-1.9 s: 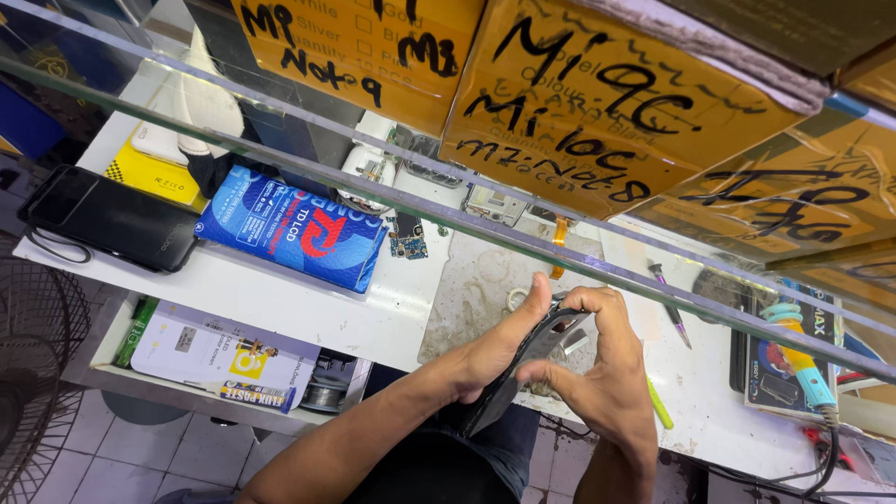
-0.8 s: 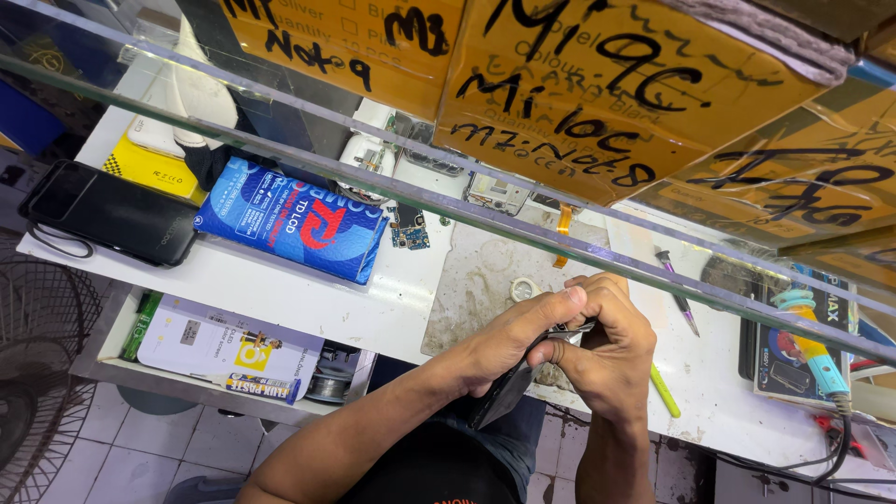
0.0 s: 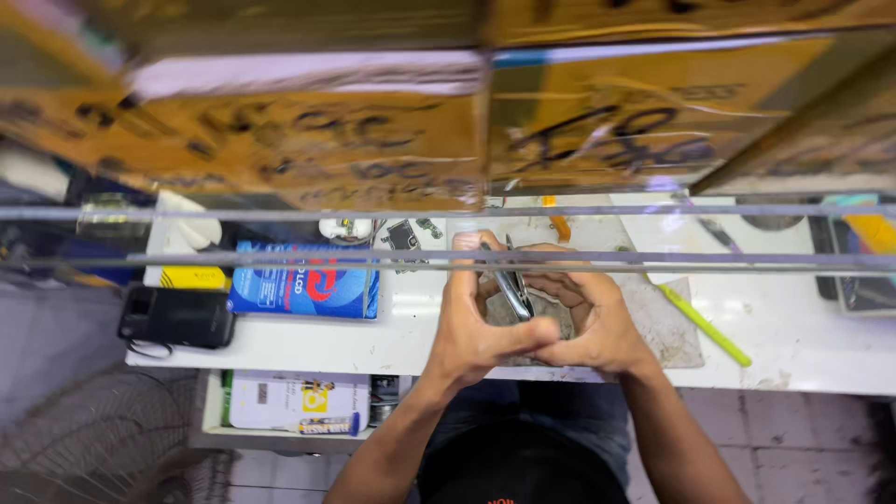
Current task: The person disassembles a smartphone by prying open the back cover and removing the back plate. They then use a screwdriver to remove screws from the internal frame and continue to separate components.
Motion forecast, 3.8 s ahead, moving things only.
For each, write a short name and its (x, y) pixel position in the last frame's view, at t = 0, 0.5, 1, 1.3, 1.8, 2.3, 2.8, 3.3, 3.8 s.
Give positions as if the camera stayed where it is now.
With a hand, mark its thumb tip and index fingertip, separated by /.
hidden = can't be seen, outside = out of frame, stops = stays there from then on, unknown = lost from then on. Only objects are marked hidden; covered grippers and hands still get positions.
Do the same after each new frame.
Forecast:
black smartphone body: (504, 287) (534, 313) (549, 315) (535, 315) (538, 315) (541, 321) (531, 318) stops
dark gray phone back cover: (518, 284) (559, 314) (571, 313) (553, 307) (562, 316) (560, 313) (556, 312) (547, 310) (546, 315)
left hand: (547, 333)/(512, 260) (571, 349)/(541, 302) (592, 350)/(549, 307) (576, 341)/(539, 306) (582, 339)/(540, 306) (587, 345)/(543, 312) (577, 339)/(539, 313) (572, 335)/(532, 311) (572, 334)/(531, 313)
right hand: (529, 356)/(527, 257) (582, 371)/(568, 300) (604, 344)/(589, 319) (588, 368)/(574, 322) (580, 346)/(575, 321) (580, 343)/(581, 323) (581, 368)/(565, 325) (578, 342)/(568, 320) (573, 331)/(569, 318)

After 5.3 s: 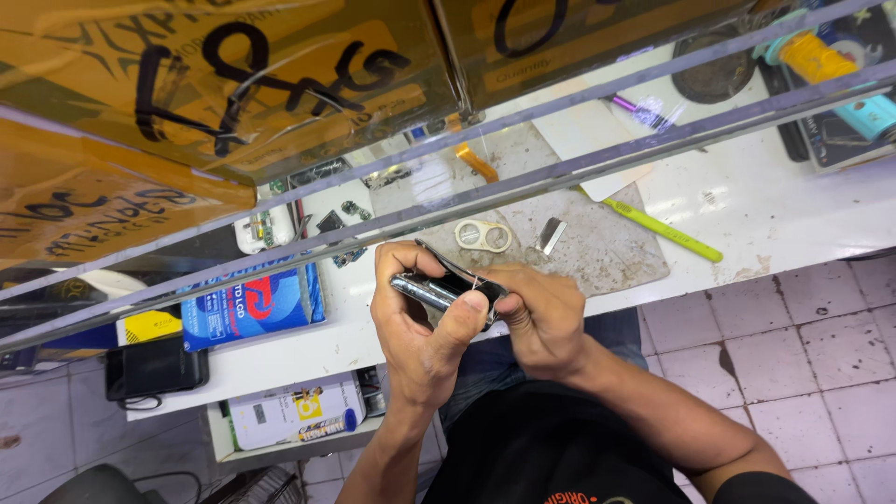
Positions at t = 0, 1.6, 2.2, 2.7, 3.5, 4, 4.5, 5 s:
black smartphone body: (427, 293) (464, 291) (485, 324) (498, 333) (493, 312) (507, 302) (508, 301) (501, 310)
dark gray phone back cover: (459, 274) (488, 288) (474, 268) (479, 274) (467, 264) (471, 253) (467, 248) (465, 258)
left hand: (476, 296)/(437, 270) (529, 301)/(477, 279) (519, 308)/(504, 300) (526, 308)/(521, 297) (523, 299)/(514, 282) (533, 293)/(530, 269) (531, 293)/(530, 259) (525, 299)/(521, 273)
right hand: (494, 299)/(482, 274) (489, 290)/(483, 266) (514, 313)/(500, 275) (519, 306)/(501, 274) (517, 308)/(500, 275) (524, 294)/(517, 274) (517, 290)/(512, 264) (526, 303)/(496, 279)

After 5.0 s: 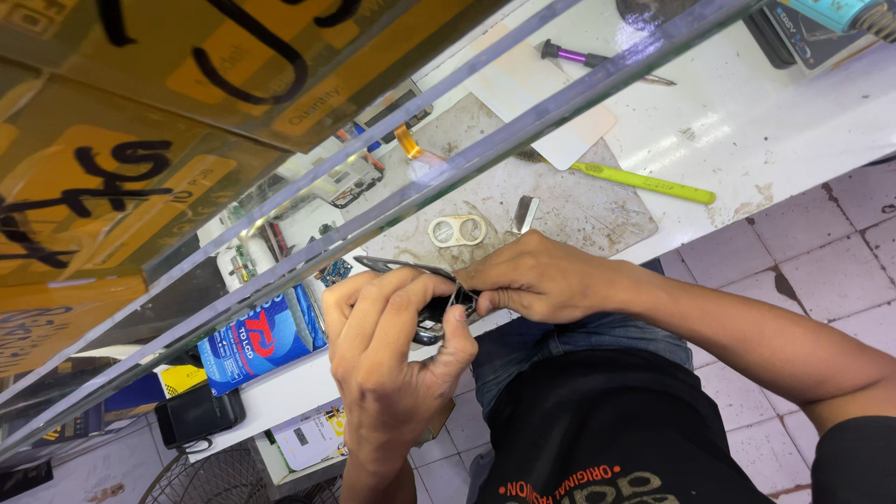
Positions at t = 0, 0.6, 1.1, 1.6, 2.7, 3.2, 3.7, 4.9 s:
black smartphone body: (430, 326) (418, 319) (376, 341) (405, 308) (400, 323) (363, 341) (399, 307) (385, 297)
dark gray phone back cover: (413, 270) (418, 267) (404, 302) (397, 299) (438, 287) (576, 221) (575, 175) (435, 282)
left hand: (456, 308)/(440, 286) (444, 306)/(426, 271) (437, 332)/(354, 318) (337, 313)/(350, 240) (366, 322)/(383, 260) (299, 333)/(340, 263) (321, 306)/(369, 250) (440, 276)/(459, 241)
right hand: (482, 301)/(450, 284) (482, 272)/(457, 267) (457, 357)/(379, 270) (401, 365)/(386, 258) (458, 346)/(459, 222) (620, 278)/(540, 191) (654, 171)/(540, 183) (507, 276)/(512, 246)

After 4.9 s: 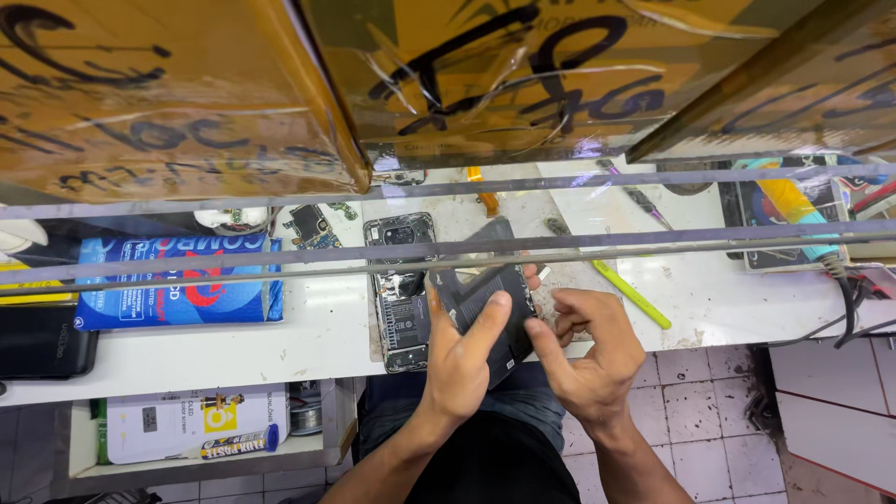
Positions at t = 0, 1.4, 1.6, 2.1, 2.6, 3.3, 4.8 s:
dark gray phone back cover: (486, 301) (515, 443) (517, 434) (488, 452) (490, 490) (474, 502) (514, 414)
left hand: (499, 297)/(521, 273) (522, 457)/(534, 414) (524, 448)/(533, 412) (500, 453)/(519, 434) outside/(514, 482) outside/(499, 490) (516, 416)/(527, 403)
right hand: (537, 320)/(559, 296) (543, 438)/(553, 430) (534, 430)/(547, 432) (604, 474)/(597, 494) (522, 503)/outside outside (558, 449)/(554, 452)

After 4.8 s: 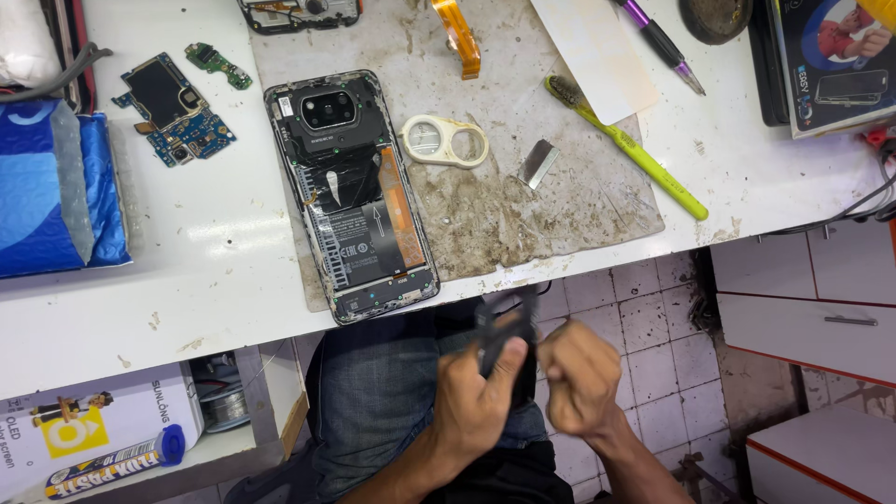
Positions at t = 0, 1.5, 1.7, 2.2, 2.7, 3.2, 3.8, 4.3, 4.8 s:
dark gray phone back cover: (508, 336) (513, 316) (531, 308) (551, 333) (532, 329) (533, 327) (529, 341) (531, 329) (533, 338)
left hand: (514, 338)/(520, 321) (525, 311)/(520, 301) (534, 324)/(536, 302) (537, 329)/(545, 294) (534, 327)/(535, 299) (540, 331)/(539, 307) (542, 336)/(547, 318) (541, 332)/(548, 317) (548, 336)/(547, 312)
right hand: (556, 366)/(554, 370) (565, 309)/(560, 315) (562, 307)/(564, 294) (557, 304)/(567, 308) (555, 315)/(551, 320) (562, 459)/(563, 470) (581, 347)/(573, 337) (557, 343)/(564, 327) (565, 334)/(569, 319)

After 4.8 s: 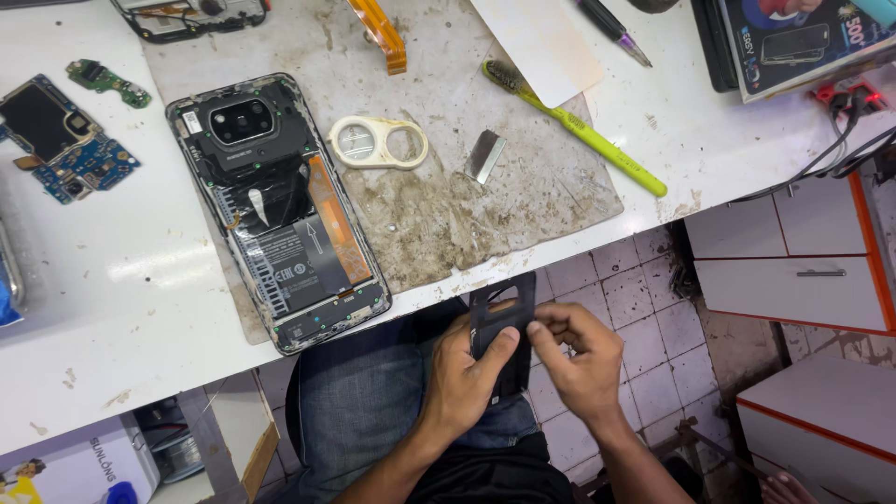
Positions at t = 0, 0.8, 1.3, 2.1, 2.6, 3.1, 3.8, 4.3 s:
dark gray phone back cover: (503, 333) (526, 340) (502, 311) (571, 334) (556, 332) (583, 332) (548, 343) (553, 342)
left hand: (516, 330)/(513, 305) (497, 307)/(487, 302) (462, 292)/(457, 283) (523, 320)/(524, 297) (513, 311)/(501, 319) (490, 302)/(469, 298) (523, 314)/(509, 312) (516, 308)/(512, 302)
right hand: (535, 324)/(538, 308) (521, 327)/(526, 305) (528, 323)/(528, 306) (573, 321)/(581, 301) (551, 323)/(558, 305) (594, 314)/(599, 299) (543, 332)/(548, 315) (549, 335)/(552, 318)

